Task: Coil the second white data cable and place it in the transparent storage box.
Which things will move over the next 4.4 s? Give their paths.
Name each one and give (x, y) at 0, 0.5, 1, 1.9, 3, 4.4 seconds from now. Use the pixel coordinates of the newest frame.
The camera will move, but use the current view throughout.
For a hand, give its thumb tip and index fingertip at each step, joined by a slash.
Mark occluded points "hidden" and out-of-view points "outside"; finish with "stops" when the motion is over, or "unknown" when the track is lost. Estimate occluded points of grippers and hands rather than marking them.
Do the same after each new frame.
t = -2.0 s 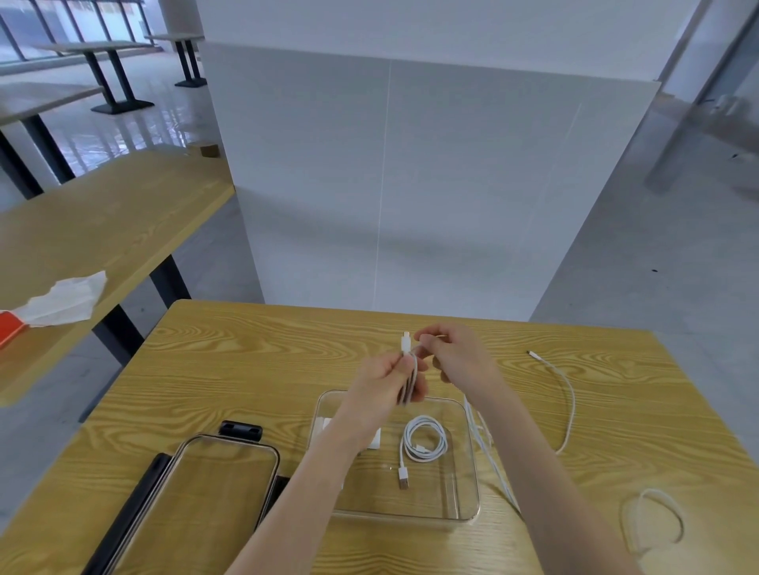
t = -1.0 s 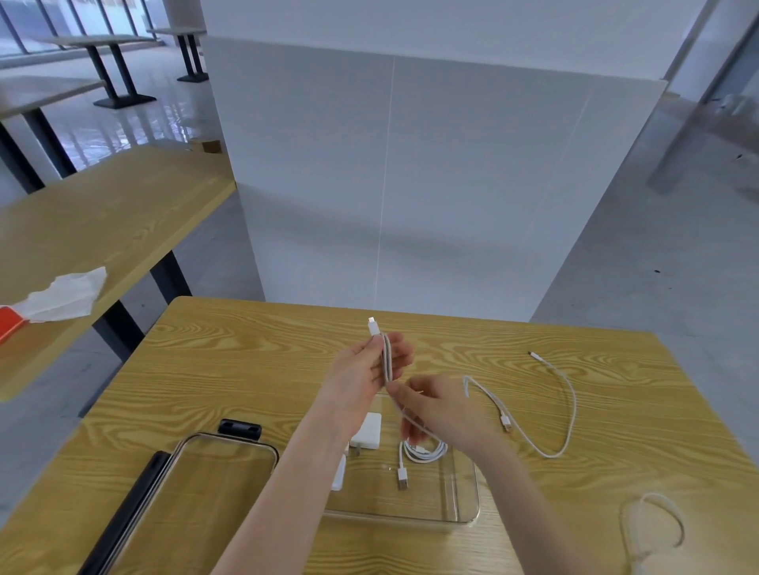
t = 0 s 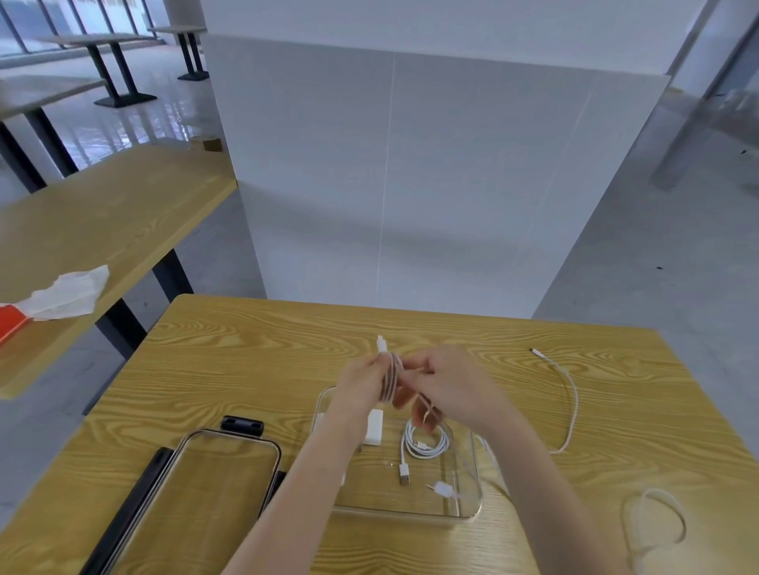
white data cable: (391, 377) (390, 354) (412, 390) (382, 367) (398, 366) (402, 388)
left hand: (388, 355)/(410, 366) (385, 320)/(415, 329) (410, 387)/(423, 410) (378, 346)/(402, 350) (376, 342)/(388, 349) (378, 366)/(395, 373)
right hand: (399, 370)/(389, 382) (384, 395)/(429, 427) (427, 350)/(426, 365) (382, 392)/(382, 375) (411, 349)/(409, 375) (508, 316)/(528, 315)

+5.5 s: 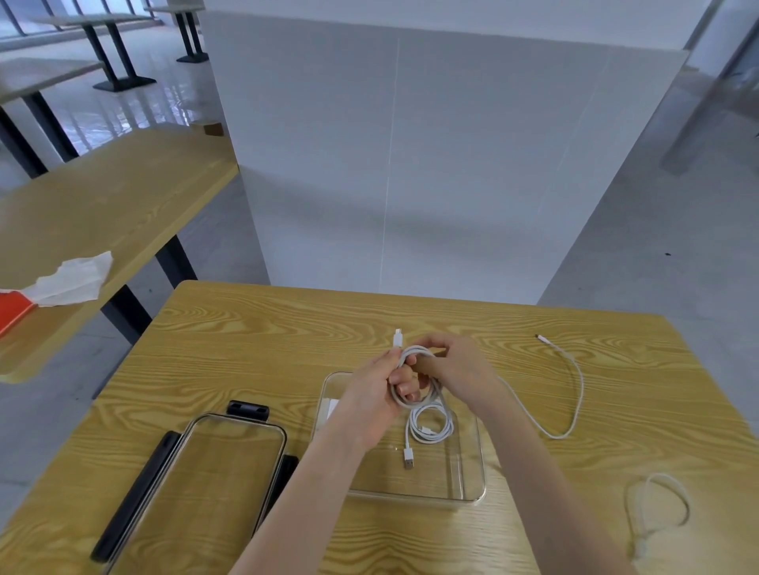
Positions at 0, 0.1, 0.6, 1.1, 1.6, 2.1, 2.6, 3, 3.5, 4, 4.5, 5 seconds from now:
white data cable: (415, 376) (417, 376) (407, 371) (431, 413) (414, 408) (400, 398) (394, 382) (376, 362) (379, 368) (384, 354) (394, 374) (390, 362)
left hand: (399, 348)/(414, 363) (402, 350)/(418, 362) (392, 347)/(406, 357) (420, 382)/(431, 398) (414, 373)/(425, 394) (388, 370)/(399, 384) (377, 359)/(392, 367) (350, 345)/(368, 349) (354, 346)/(373, 352) (363, 334)/(377, 340) (380, 344)/(395, 361) (373, 337)/(381, 343)
right hand: (406, 363)/(404, 359) (409, 365)/(408, 360) (411, 366)/(389, 362) (419, 333)/(426, 318) (408, 308)/(430, 307) (427, 349)/(429, 349) (412, 351)/(408, 356) (402, 383)/(400, 364) (477, 319)/(466, 318) (494, 298)/(489, 302) (466, 290)/(459, 294) (419, 339)/(414, 342)

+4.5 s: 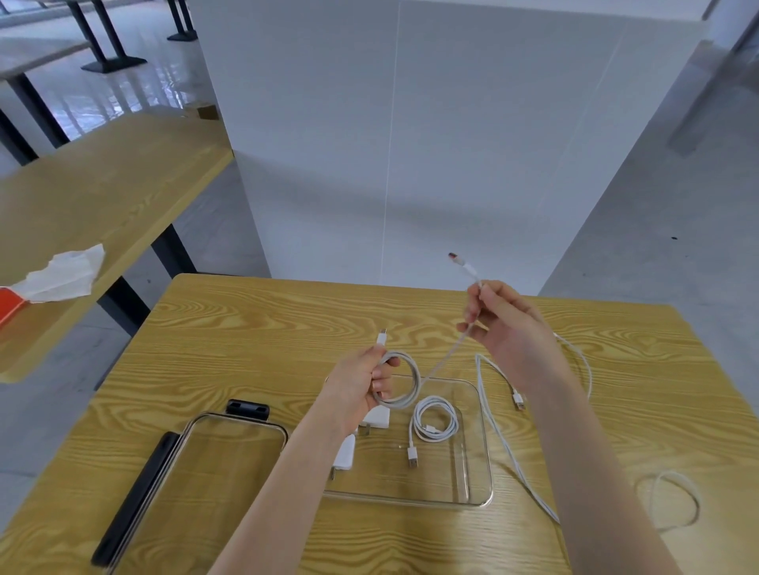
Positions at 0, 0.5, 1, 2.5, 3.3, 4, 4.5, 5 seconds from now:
white data cable: (397, 379) (392, 366) (401, 369) (431, 362) (416, 366) (415, 368) (422, 373) (430, 363)
left hand: (382, 346)/(398, 364) (374, 339)/(383, 346) (381, 341)/(399, 354) (394, 343)/(384, 343) (392, 340)/(390, 377) (399, 349)/(404, 345) (410, 346)/(417, 361) (403, 352)/(422, 326)
right hand: (474, 291)/(466, 295) (424, 342)/(418, 346) (402, 346)/(406, 342) (431, 338)/(422, 354) (421, 355)/(420, 362) (423, 366)/(404, 354) (418, 343)/(413, 356) (429, 333)/(430, 343)

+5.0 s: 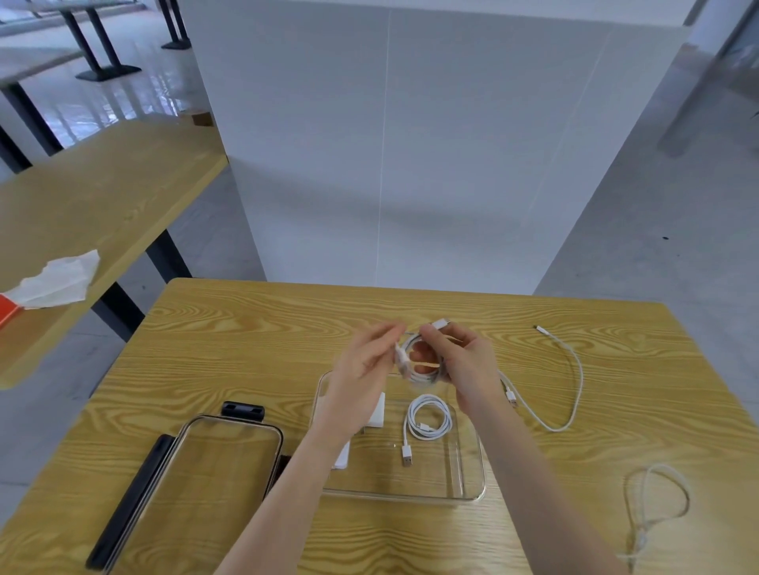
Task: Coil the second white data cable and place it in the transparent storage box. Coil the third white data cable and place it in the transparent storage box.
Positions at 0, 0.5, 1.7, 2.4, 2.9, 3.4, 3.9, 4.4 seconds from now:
white data cable: (421, 359) (418, 361) (404, 393) (378, 470) (378, 469) (374, 464) stops
long white data cable: (555, 429) (555, 429) (555, 429) (555, 429) (555, 429) (555, 429) (552, 462) (561, 438)
left hand: (394, 348)/(411, 322) (406, 338)/(401, 323) (395, 387)/(402, 384) (354, 453)/(352, 457) (361, 449)/(357, 443) (524, 392)/(522, 384) (538, 407)/(533, 385) (565, 413)/(553, 412)
right hand: (419, 329)/(421, 339) (417, 329)/(420, 344) (413, 368)/(409, 368) (385, 435)/(381, 442) (400, 422)/(392, 421) (575, 417)/(566, 408) (563, 422)/(549, 440) (614, 375)/(605, 374)

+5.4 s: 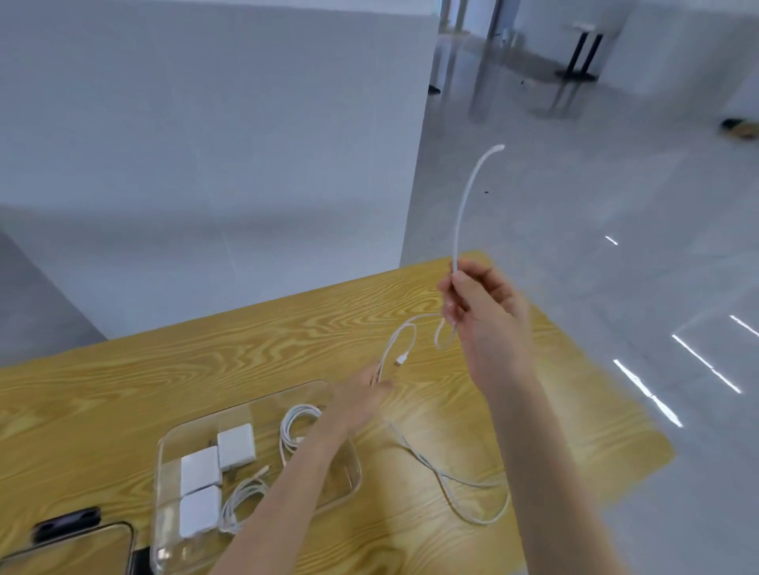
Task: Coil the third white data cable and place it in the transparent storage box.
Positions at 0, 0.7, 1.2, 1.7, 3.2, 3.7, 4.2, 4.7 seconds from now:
long white data cable: (409, 356) (351, 429) (294, 444) (307, 462) (337, 404) (366, 418) (373, 428) (347, 343)
left hand: (394, 378)/(394, 368) (328, 278)/(348, 278) (134, 307)/(166, 301) (233, 382)/(272, 385) (270, 358)/(296, 369) (308, 349)/(334, 359) (333, 372)/(359, 378) (221, 358)/(214, 355)
right hand: (453, 274)/(454, 267) (367, 383)/(360, 384) (245, 390)/(293, 426) (247, 352)/(237, 378) (335, 338)/(332, 358) (332, 363)/(332, 382) (329, 362)/(354, 372) (438, 301)/(448, 315)

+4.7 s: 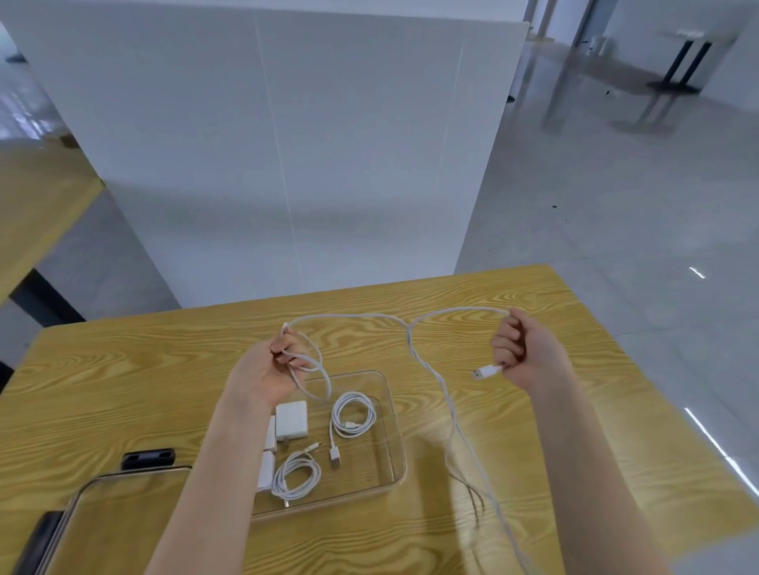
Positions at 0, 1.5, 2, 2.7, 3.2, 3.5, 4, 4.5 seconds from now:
long white data cable: (412, 338) (393, 337) (391, 330) (374, 328) (447, 372) (371, 383) (363, 354) (406, 335)
left hand: (292, 335)/(289, 331) (298, 329)/(308, 338) (303, 328)/(314, 338) (238, 305)/(246, 314) (326, 304)/(347, 325) (308, 308)/(328, 319) (205, 309)/(219, 315) (50, 374)/(35, 375)
right hand: (505, 309)/(516, 324) (489, 406)/(489, 404) (515, 300)/(515, 279) (401, 333)/(407, 345) (354, 325)/(352, 335) (342, 344)/(353, 351) (394, 324)/(443, 344) (613, 297)/(600, 319)

